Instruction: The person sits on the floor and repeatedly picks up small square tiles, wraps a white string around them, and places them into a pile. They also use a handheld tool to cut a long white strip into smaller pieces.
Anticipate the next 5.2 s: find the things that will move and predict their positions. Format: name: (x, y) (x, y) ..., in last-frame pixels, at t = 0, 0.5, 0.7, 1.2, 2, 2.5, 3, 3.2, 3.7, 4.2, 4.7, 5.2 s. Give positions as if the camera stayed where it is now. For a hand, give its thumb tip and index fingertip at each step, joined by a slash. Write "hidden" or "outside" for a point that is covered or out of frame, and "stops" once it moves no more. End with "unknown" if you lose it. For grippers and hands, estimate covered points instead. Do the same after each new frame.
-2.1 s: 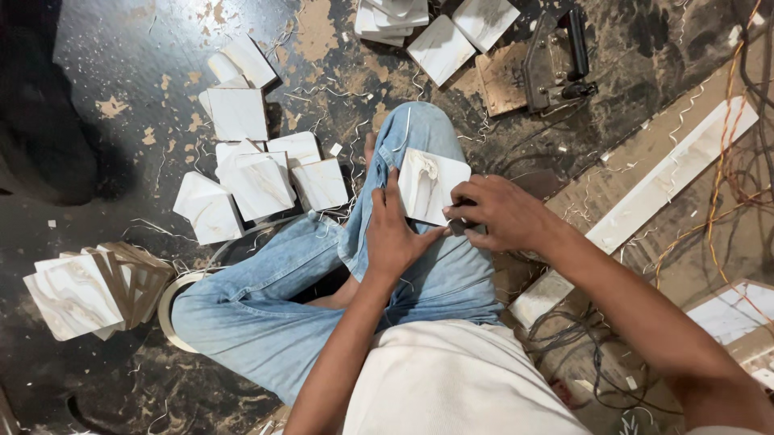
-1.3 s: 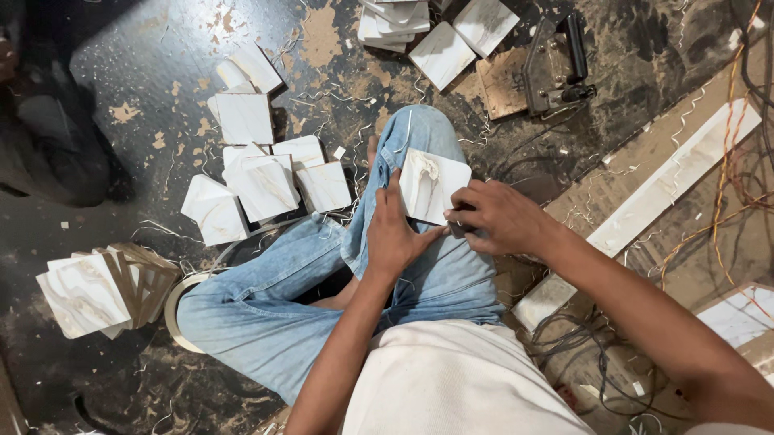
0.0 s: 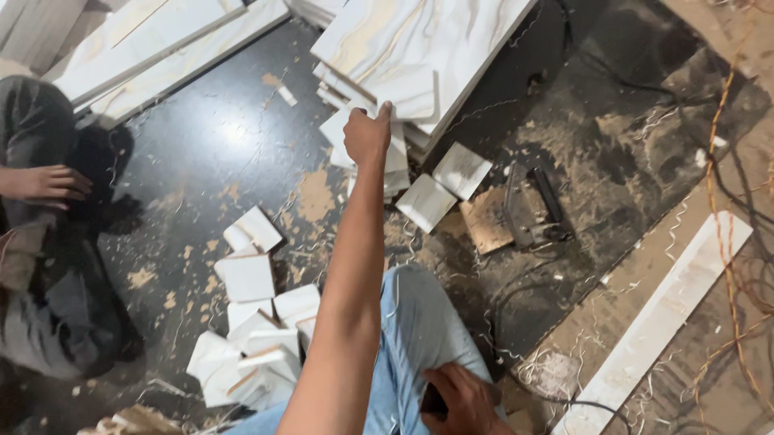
dark flat scraper blade: (435, 400) (436, 410) (496, 377) (510, 417) (529, 345) (509, 323) (506, 303) (496, 306) (466, 350) (450, 380) (448, 391) (446, 371)
square white marbled tile: (404, 93) (409, 278) (414, 410) (443, 411) (445, 402) (428, 416) (438, 402) (427, 409) (315, 368) (190, 371) stops
square white marbled tile: (426, 202) (426, 202) (426, 202) (426, 202) (426, 202) (426, 202) (426, 202) (426, 202) (426, 202) (426, 202) (432, 188) (433, 297)
left hand: (389, 101)/(362, 112) (370, 256)/(363, 214) (443, 386)/(450, 362) (426, 369)/(404, 335) (452, 352)/(451, 328) (441, 338)/(421, 319) (427, 351)/(425, 327) (417, 345)/(412, 318) (304, 330)/(296, 309) (380, 240)/(370, 225) (437, 218)/(439, 166) (437, 320)/(415, 243)
right hand: (430, 410)/(427, 371) (421, 415)/(426, 381) (478, 377)/(479, 338) (495, 374)/(488, 370) (472, 329)/(467, 316) (448, 337)/(453, 326) (436, 327)/(441, 321) (420, 321)/(420, 314) (459, 325)/(459, 330) (444, 356)/(447, 361) (441, 375)/(445, 377) (443, 354)/(443, 352)

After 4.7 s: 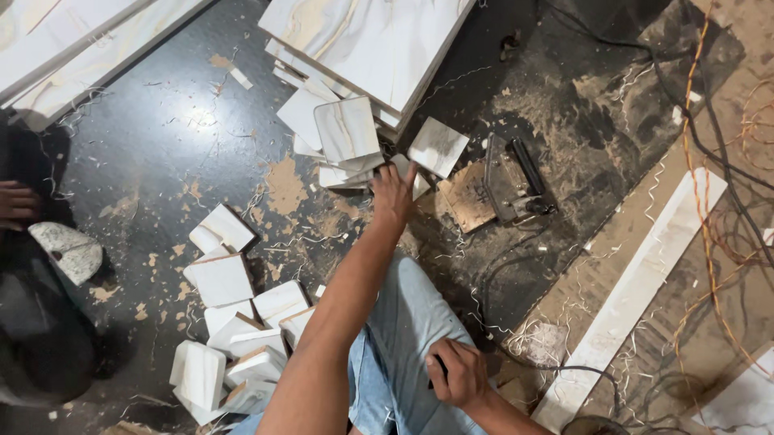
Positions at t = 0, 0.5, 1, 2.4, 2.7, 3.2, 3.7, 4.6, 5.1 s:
dark flat scraper blade: (438, 369) (435, 350) (500, 379) (481, 376) (508, 342) (470, 275) (503, 355) (502, 308) (497, 318)
square white marbled tile: (408, 178) (409, 296) (422, 388) (414, 389) (411, 384) (417, 376) (414, 386) (420, 383) (422, 382)
left hand: (417, 203)/(414, 153) (421, 306)/(394, 235) (450, 382)/(412, 319) (401, 361)/(373, 334) (402, 355)/(384, 323) (407, 332)/(403, 303) (414, 343)/(384, 308) (415, 341)/(393, 308) (416, 338)/(402, 303)
right hand: (430, 355)/(434, 356) (431, 335)/(431, 332) (482, 338)/(477, 337) (457, 347)/(459, 338) (456, 323)/(455, 312) (413, 300)/(406, 294) (483, 323)/(480, 315) (456, 301)/(450, 291) (443, 313)/(441, 303)

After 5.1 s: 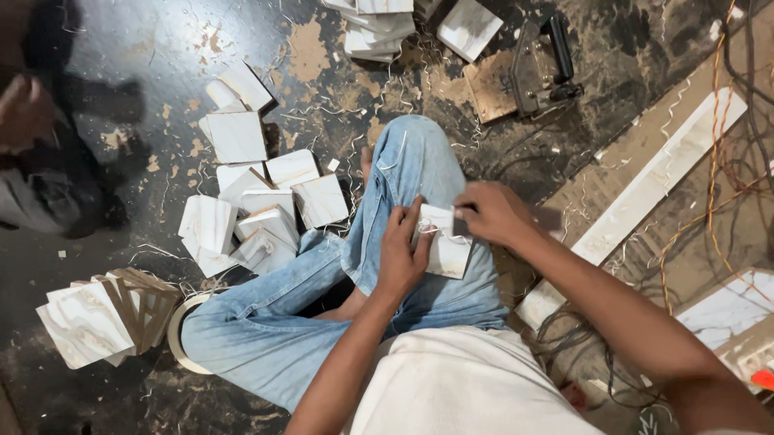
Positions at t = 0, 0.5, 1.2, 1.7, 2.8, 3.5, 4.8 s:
dark flat scraper blade: (508, 221) (461, 120) (486, 180) (505, 226) (491, 276) (535, 258) (527, 234)
square white marbled tile: (440, 243) (281, 224) (259, 215) stops
square white marbled tile: (469, 28) (469, 28) (458, 87) (398, 187) (448, 278) (441, 278) (437, 262)
left hand: (428, 231)/(419, 196) (256, 220)/(245, 202) (375, 231)/(358, 201) (404, 199)/(370, 167) (440, 251)/(449, 229) (454, 265)/(438, 224) (458, 252)/(425, 210)
right hand: (455, 213)/(455, 205) (430, 140)/(451, 107) (458, 128)/(482, 78) (480, 239)/(480, 214) (464, 254)/(454, 242) (468, 268)/(458, 256) (469, 257)/(465, 247)

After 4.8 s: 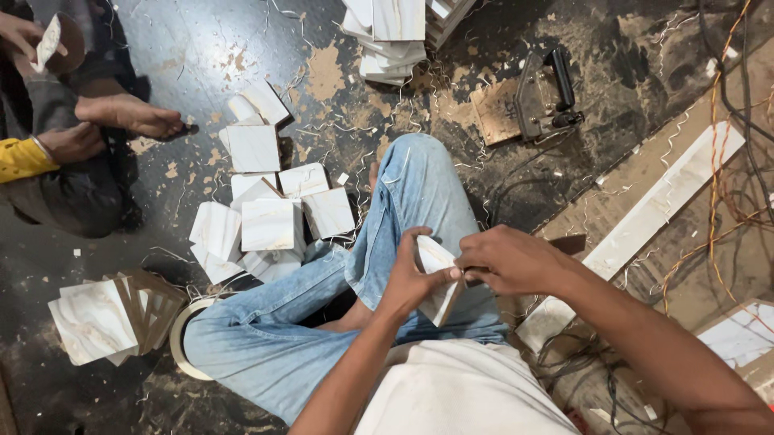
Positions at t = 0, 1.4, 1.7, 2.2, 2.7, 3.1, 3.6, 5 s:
dark flat scraper blade: (526, 256) (507, 232) (512, 296) (514, 284) (508, 199) (510, 288) (498, 252) (487, 294)
square white marbled tile: (438, 279) (446, 249) (464, 260) (465, 260) (448, 264) (443, 277) (449, 279) (417, 261)
left hand: (459, 271)/(428, 230) (446, 239)/(436, 206) (476, 253)/(480, 230) (470, 259)/(468, 233) (468, 249)/(444, 226) (435, 256)/(440, 235) (453, 240)/(458, 234) (434, 293)/(386, 236)
right hand: (470, 277)/(466, 267) (459, 223)/(454, 218) (489, 268)/(491, 260) (483, 252)/(481, 243) (468, 234)/(460, 227) (484, 270)/(484, 258) (467, 230)/(468, 225) (460, 259)/(464, 272)

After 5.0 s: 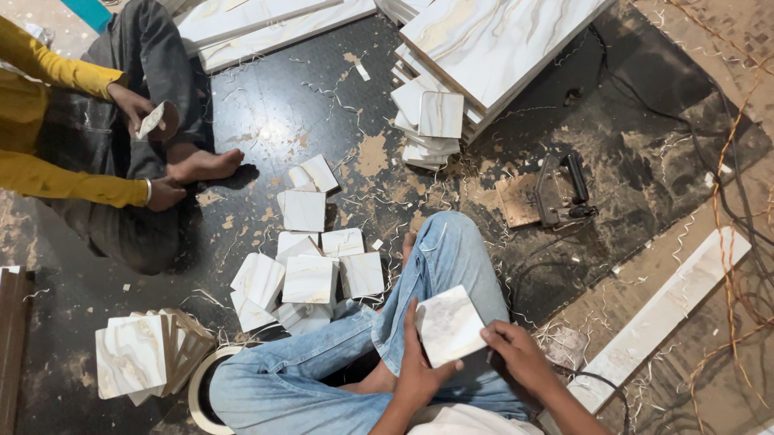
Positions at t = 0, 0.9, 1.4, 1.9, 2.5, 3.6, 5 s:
dark flat scraper blade: (510, 372) (483, 332) (485, 330) (485, 326) (485, 330) (468, 191) (534, 373)
square white marbled tile: (258, 280) (258, 280) (258, 280) (240, 266) (231, 259) stops
square white marbled tile: (308, 279) (308, 279) (311, 281) (290, 233) (301, 245) stops
square white marbled tile: (450, 326) (278, 268) (249, 218) stops
square white marbled tile: (440, 115) (440, 115) (440, 115) (440, 115) (440, 115) (443, 129) (471, 313)
square white marbled tile: (304, 210) (304, 210) (304, 210) (295, 180) stops
square white marbled tile: (362, 274) (362, 274) (362, 274) (362, 274) (362, 268) (350, 226) (350, 226)
square white marbled tile: (253, 314) (253, 314) (253, 314) (218, 310) (222, 321) stops
left hand: (460, 364)/(416, 302) (294, 299)/(254, 298) (315, 278)/(318, 281) (277, 231)/(273, 230) (373, 266)/(371, 275) (370, 345)/(373, 344) (459, 319)/(445, 284)
right hand: (484, 333)/(487, 348) (464, 332)/(469, 325) (468, 327)/(471, 317) (466, 324)/(472, 316) (467, 328)/(473, 319) (455, 144)/(464, 137) (519, 325)/(514, 319)

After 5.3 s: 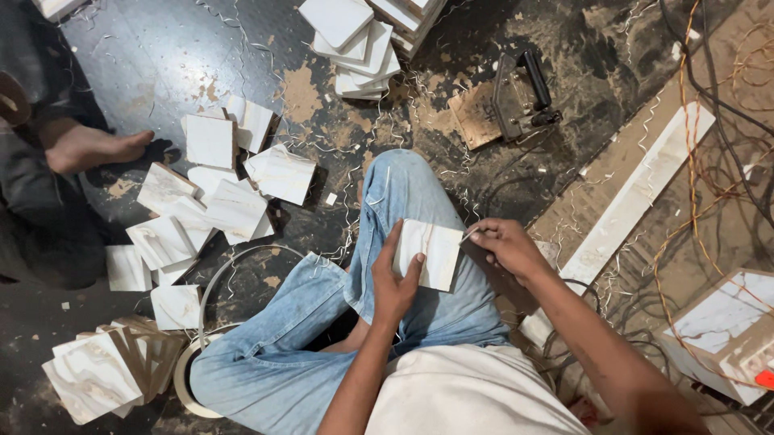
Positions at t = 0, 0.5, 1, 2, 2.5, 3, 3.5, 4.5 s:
dark flat scraper blade: (502, 275) (497, 268) (499, 272) (477, 211) (482, 294) (485, 216) (501, 256) (465, 273)
square white marbled tile: (427, 254) (427, 255) (427, 255) (427, 258) (440, 286) (429, 284) (430, 285) (420, 283)
left hand: (419, 254)/(400, 222) (421, 256)/(401, 222) (422, 257)/(402, 223) (421, 253)/(415, 216) (437, 264)/(438, 248) (434, 252)/(418, 246) (414, 267)/(412, 244) (442, 305)/(389, 245)
right hand: (473, 238)/(468, 237) (470, 235)/(466, 233) (473, 238)/(468, 234) (435, 221)/(432, 215) (465, 275)/(466, 268) (445, 244)/(435, 239) (449, 254)/(446, 246) (442, 294)/(454, 252)

